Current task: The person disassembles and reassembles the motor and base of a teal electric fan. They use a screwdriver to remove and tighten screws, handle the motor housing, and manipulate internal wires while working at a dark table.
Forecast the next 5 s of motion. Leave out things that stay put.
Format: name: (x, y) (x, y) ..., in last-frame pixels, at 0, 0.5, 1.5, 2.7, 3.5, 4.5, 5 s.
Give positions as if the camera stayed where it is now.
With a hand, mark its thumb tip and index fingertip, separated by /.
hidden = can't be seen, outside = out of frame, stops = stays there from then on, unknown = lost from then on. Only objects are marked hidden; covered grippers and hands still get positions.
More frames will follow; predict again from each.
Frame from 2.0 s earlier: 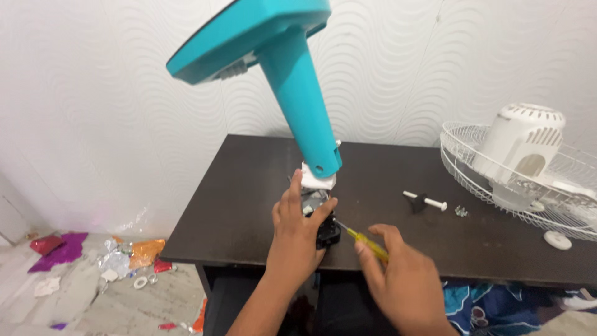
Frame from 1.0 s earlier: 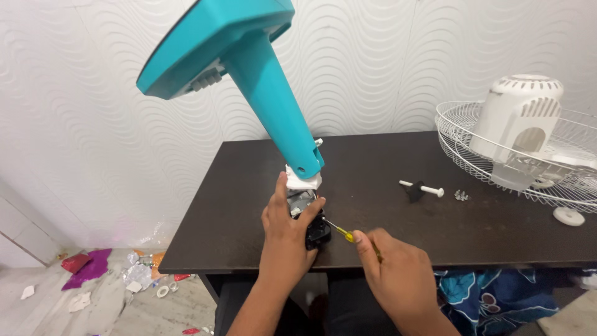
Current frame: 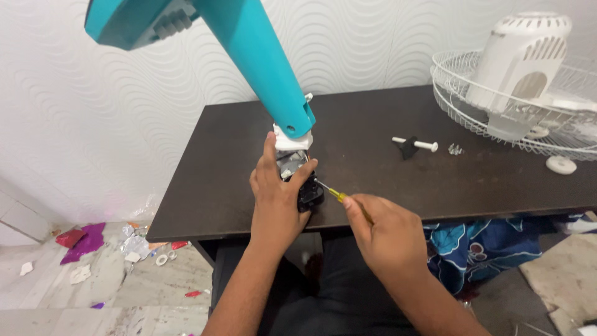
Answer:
yellow screwdriver: (342, 198) (342, 198) (344, 197) (341, 194) (341, 198) (329, 192) (329, 191)
left hand: (311, 201)/(314, 163) (311, 199)/(313, 169) (309, 198)/(310, 169) (310, 196)/(312, 170) (306, 196)/(310, 172) (307, 198)/(307, 177) (304, 197)/(304, 175)
right hand: (346, 199)/(351, 195) (344, 203)/(351, 201) (346, 206)/(355, 196) (337, 199)/(342, 187) (343, 205)/(342, 193) (331, 192)/(317, 194) (335, 186)/(324, 196)

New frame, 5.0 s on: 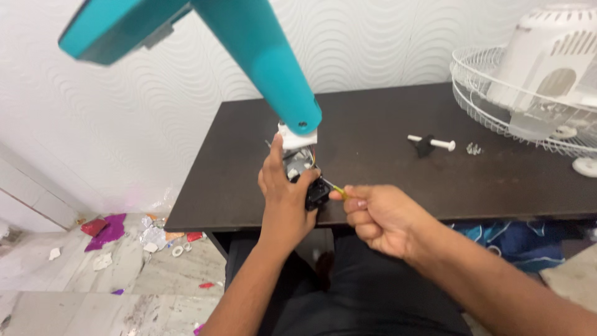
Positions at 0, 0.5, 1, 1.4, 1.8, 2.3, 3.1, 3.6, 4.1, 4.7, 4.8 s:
teal fan stand with motor: (271, 71) (262, 72) (269, 69) (270, 72) (266, 70) (246, 72) (267, 73) (312, 58) (312, 56) (305, 58) (305, 60)
yellow screwdriver: (341, 192) (337, 190) (333, 191) (329, 192) (355, 148) (343, 151) (369, 156) stops
left hand: (316, 198)/(317, 175) (313, 200)/(315, 175) (319, 197)/(316, 174) (318, 197)/(314, 176) (315, 199)/(316, 175) (315, 193)/(314, 169) (309, 191)/(310, 161) (315, 198)/(324, 158) (317, 196)/(323, 172) stops
right hand: (348, 188)/(337, 197) (343, 204)/(345, 195) (343, 199)/(344, 201) (341, 199)/(340, 201) (370, 155)/(363, 141) (350, 141)/(357, 142) (299, 168)/(292, 138) (313, 146)/(336, 108) (325, 126)/(334, 100) (331, 134)/(320, 107) (339, 138)/(324, 107)

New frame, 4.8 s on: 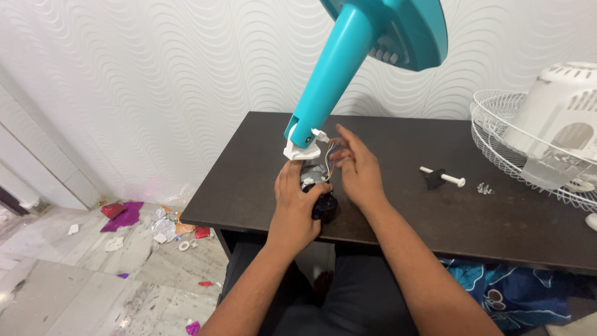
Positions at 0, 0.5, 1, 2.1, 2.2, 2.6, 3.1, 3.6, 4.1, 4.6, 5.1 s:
teal fan stand with motor: (326, 84) (329, 82) (328, 83) (329, 85) (329, 82) (329, 84) (314, 84) (315, 88) (306, 91) (294, 91) (284, 99)
left hand: (318, 208)/(328, 188) (318, 206)/(327, 187) (316, 208)/(329, 187) (315, 209)/(327, 189) (316, 209)/(327, 189) (317, 206)/(328, 187) (312, 215)/(324, 189) (312, 216)/(323, 192) (304, 220)/(319, 191) (303, 215)/(317, 186) (313, 221)/(301, 179)
right hand: (349, 159)/(339, 128) (336, 153)/(345, 131) (353, 139)/(351, 136) (348, 147)/(364, 122) (350, 145)/(365, 121) (350, 144)/(366, 122) (335, 154)/(353, 120) (336, 151)/(341, 138) (338, 167)/(340, 155) (308, 217)/(313, 168) (320, 202)/(311, 171)

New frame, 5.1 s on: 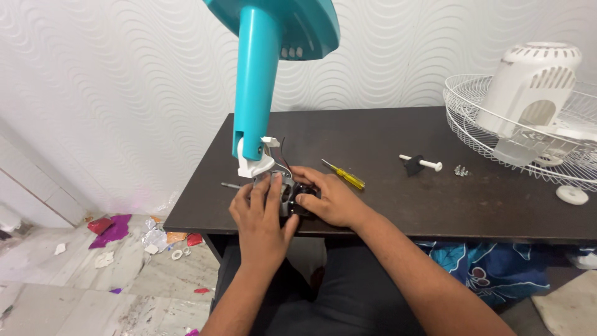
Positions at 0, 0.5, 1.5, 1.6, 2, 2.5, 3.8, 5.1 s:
teal fan stand with motor: (255, 98) (255, 96) (258, 118) (262, 115) (257, 123) (280, 115) (262, 127) (271, 128)
left hand: (295, 218)/(278, 177) (288, 217)/(266, 181) (289, 216)/(260, 169) (287, 218)/(259, 169) (290, 223)/(246, 156) (286, 226)/(272, 151) (302, 200)/(276, 153) (314, 323)/(325, 320)
right hand: (300, 199)/(290, 169) (304, 186)/(290, 167) (292, 200)/(286, 172) (288, 206)/(287, 170) (290, 209)/(290, 176) (288, 216)/(297, 178) (332, 156)/(325, 155) (324, 151)/(320, 157)

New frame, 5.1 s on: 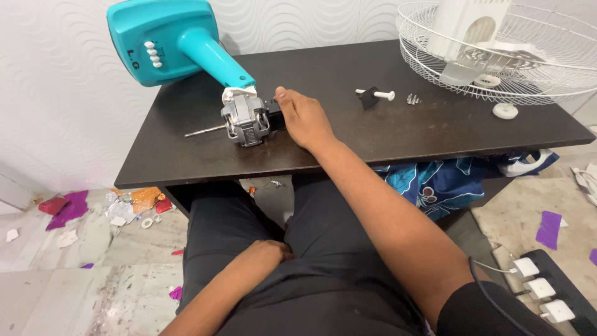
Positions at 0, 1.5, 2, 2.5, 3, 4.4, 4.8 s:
teal fan stand with motor: (221, 67) (217, 65) (211, 62) (208, 64) (209, 71) stops
black gearbox cover with white pin: (371, 95) (371, 95) (363, 91) (351, 92) (291, 121) (284, 131) (285, 129)
left hand: (285, 260)/(296, 257) (264, 110)/(264, 103) (254, 102)/(253, 108) (243, 94)/(253, 102) (245, 94)/(252, 99) (254, 94)/(253, 102) (249, 94)/(250, 99)
right hand: (280, 89)/(277, 99) (319, 84)/(317, 77) (357, 113)/(355, 96) (337, 100)/(350, 85) (298, 120)/(296, 119) (293, 129)/(293, 125) (297, 126)/(295, 121)

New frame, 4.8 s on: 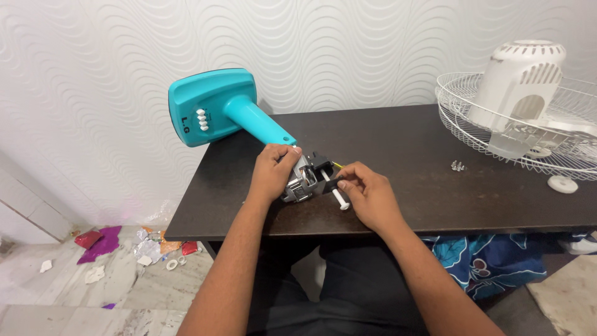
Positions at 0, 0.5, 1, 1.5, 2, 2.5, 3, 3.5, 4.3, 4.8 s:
teal fan stand with motor: (262, 128) (263, 127) (268, 129) (266, 128) (265, 132) (266, 130) (263, 128) (265, 135) (216, 147) (236, 136)
left hand: (298, 150)/(297, 154) (305, 150)/(300, 160) (310, 151)/(298, 170) (340, 151)/(317, 153) (330, 159)/(323, 160) (333, 189)/(325, 160) (327, 184)/(325, 162) (325, 181)/(323, 159) (328, 193)/(327, 169) (294, 187)/(292, 164)
right hand: (342, 182)/(341, 178) (343, 180)/(341, 176) (342, 181)/(343, 174) (340, 184)/(341, 176) (340, 186)/(343, 182) (340, 182)/(342, 175) (337, 174)/(343, 157) (353, 185)/(378, 94) (340, 192)/(358, 151) (358, 203)/(376, 165)

